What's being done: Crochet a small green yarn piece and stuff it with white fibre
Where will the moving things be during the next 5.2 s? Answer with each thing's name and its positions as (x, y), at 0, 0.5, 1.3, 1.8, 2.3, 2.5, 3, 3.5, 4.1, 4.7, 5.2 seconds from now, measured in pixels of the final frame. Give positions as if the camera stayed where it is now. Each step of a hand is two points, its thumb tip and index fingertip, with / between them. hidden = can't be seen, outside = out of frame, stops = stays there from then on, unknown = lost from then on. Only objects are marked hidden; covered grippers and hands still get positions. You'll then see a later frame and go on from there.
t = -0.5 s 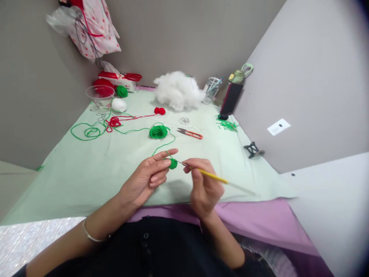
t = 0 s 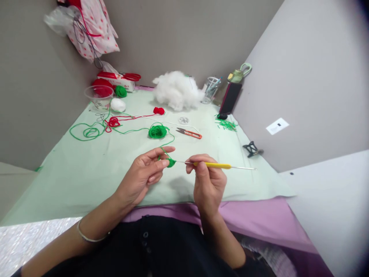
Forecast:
yellow-handled crochet hook: (216, 165) (194, 185) (214, 164) (219, 166) (211, 161) (213, 161) (217, 168) (209, 185) (205, 175) (157, 144) (122, 130)
small green crochet piece: (171, 162) (174, 169) (174, 165) (172, 161) (177, 168) (176, 169) (174, 168) (170, 167) (176, 166) (142, 152) (107, 142)
left hand: (173, 161)/(175, 149) (178, 160)/(181, 152) (177, 164)/(179, 152) (174, 161)/(177, 149) (179, 166)/(179, 150) (179, 166)/(179, 150) (177, 167)/(177, 151) (174, 170)/(173, 154) (180, 164)/(178, 149) (146, 145)/(140, 146) (109, 131)/(99, 134)
right hand: (199, 161)/(189, 162) (181, 168)/(175, 162) (197, 162)/(186, 161) (201, 162)/(193, 161) (199, 160)/(190, 160) (200, 162)/(190, 162) (199, 166)/(189, 165) (184, 175)/(175, 168) (181, 167)/(174, 162) (165, 196)/(159, 190) (169, 210)/(159, 197)

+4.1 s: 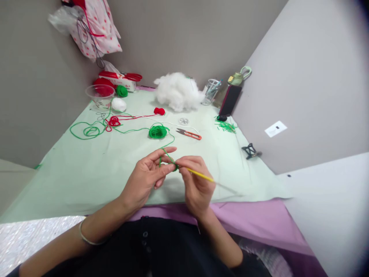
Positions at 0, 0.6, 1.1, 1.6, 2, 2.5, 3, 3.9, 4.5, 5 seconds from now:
yellow-handled crochet hook: (203, 176) (157, 145) (122, 130) (132, 130) (187, 173) (195, 164) (205, 176) (157, 128) (196, 167) (203, 163)
small green crochet piece: (175, 167) (142, 152) (107, 141) (116, 141) (161, 167) (169, 166) (165, 162) (134, 143) (168, 167) (171, 165)
left hand: (179, 165)/(177, 150) (146, 145)/(140, 147) (110, 131)/(100, 134) (116, 135)/(109, 135) (165, 156)/(160, 159) (169, 163)/(169, 145) (168, 160)/(173, 151) (137, 139)/(131, 139) (172, 160)/(168, 162) (171, 162)/(173, 148)
right hand: (180, 168)/(173, 163) (164, 196)/(158, 191) (167, 210)/(157, 197) (257, 162)/(239, 160) (174, 171)/(172, 156) (178, 162)/(169, 159) (182, 168)/(176, 163) (192, 158)/(180, 160) (176, 164)/(170, 161) (183, 160)/(178, 157)

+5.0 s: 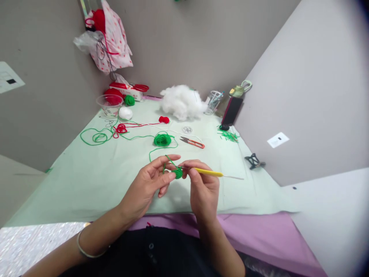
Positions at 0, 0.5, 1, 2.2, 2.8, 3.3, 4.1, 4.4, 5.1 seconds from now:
yellow-handled crochet hook: (209, 172) (218, 178) (218, 188) (217, 170) (220, 176) (222, 177) (220, 179) (203, 206) (203, 196)
left hand: (178, 170)/(180, 157) (177, 172)/(179, 157) (178, 169)/(181, 159) (180, 171)/(181, 161) (181, 170)/(183, 158) (180, 169)/(183, 163) (180, 172)/(182, 161) (183, 177)/(181, 160) (185, 173)/(182, 159)
right hand: (189, 169)/(185, 165) (197, 174)/(188, 173) (192, 176)/(184, 172) (201, 169)/(191, 171) (200, 172)/(191, 172) (200, 171)/(191, 169) (200, 176)/(190, 175) (184, 183)/(178, 178) (183, 179)/(179, 173)

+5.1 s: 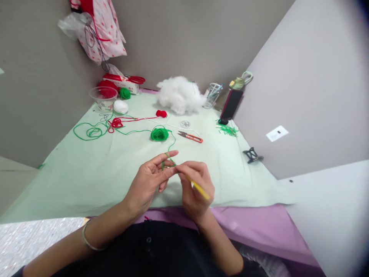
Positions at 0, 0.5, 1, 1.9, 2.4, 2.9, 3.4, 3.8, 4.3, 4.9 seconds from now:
yellow-handled crochet hook: (201, 190) (209, 170) (216, 175) (211, 175) (211, 171) (205, 178) (212, 175) (217, 174) (218, 172) (193, 198)
right hand: (181, 174)/(175, 167) (189, 165)/(183, 163) (195, 169)/(186, 167) (192, 168)/(184, 168) (190, 167)/(182, 166) (186, 168)/(180, 163) (192, 166)/(186, 164) (198, 167)/(192, 166) (199, 165)/(193, 164) (182, 175)/(177, 168)

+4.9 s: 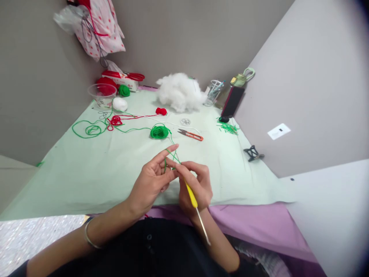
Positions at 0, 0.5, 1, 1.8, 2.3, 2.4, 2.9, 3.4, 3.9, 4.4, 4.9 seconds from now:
yellow-handled crochet hook: (192, 196) (208, 168) (214, 163) (224, 175) (201, 187) (196, 192) (212, 162) (212, 183) (209, 170) (213, 166) (211, 162)
left hand: (185, 170)/(178, 145) (183, 168)/(182, 151) (180, 167)/(182, 153) (179, 164)/(181, 151) (182, 165)/(182, 152) (181, 165)/(184, 154) (180, 165)/(183, 154) (180, 167)/(180, 152) (182, 167)/(182, 153) (178, 164)/(180, 151) (181, 166)/(183, 155)
right hand: (181, 173)/(176, 166) (189, 164)/(183, 162) (199, 162)/(190, 164) (199, 168)/(191, 165) (184, 171)/(179, 165) (184, 172)/(179, 166) (196, 160)/(189, 161) (189, 174)/(180, 169) (191, 164)/(183, 162) (196, 162)/(188, 162) (196, 160)/(188, 161)

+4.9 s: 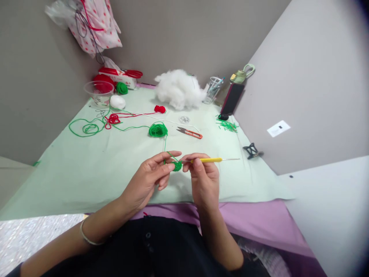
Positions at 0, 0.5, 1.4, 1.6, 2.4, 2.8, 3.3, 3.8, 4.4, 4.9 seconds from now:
yellow-handled crochet hook: (210, 160) (212, 160) (219, 164) (219, 163) (218, 166) (208, 161) (217, 166) (206, 167) (214, 166) (213, 166)
small green crochet piece: (177, 166) (177, 166) (177, 167) (177, 167) (176, 170) (179, 181) (176, 176) (178, 169) (187, 170) (183, 171)
left hand: (180, 164)/(182, 153) (180, 164)/(181, 152) (182, 166)/(182, 160) (182, 166)/(181, 162) (180, 169)/(178, 164) (182, 180)/(180, 176) (181, 175)/(179, 171) (182, 168)/(180, 161) (164, 149)/(168, 138) (164, 153)/(179, 146)
right hand: (195, 158)/(187, 159) (198, 159)/(187, 161) (203, 161)/(195, 162) (203, 161)/(195, 162) (198, 165)/(188, 169) (199, 164)/(192, 172) (199, 167)/(191, 171) (190, 164)/(183, 164) (190, 165)/(194, 165) (187, 166)/(191, 165)

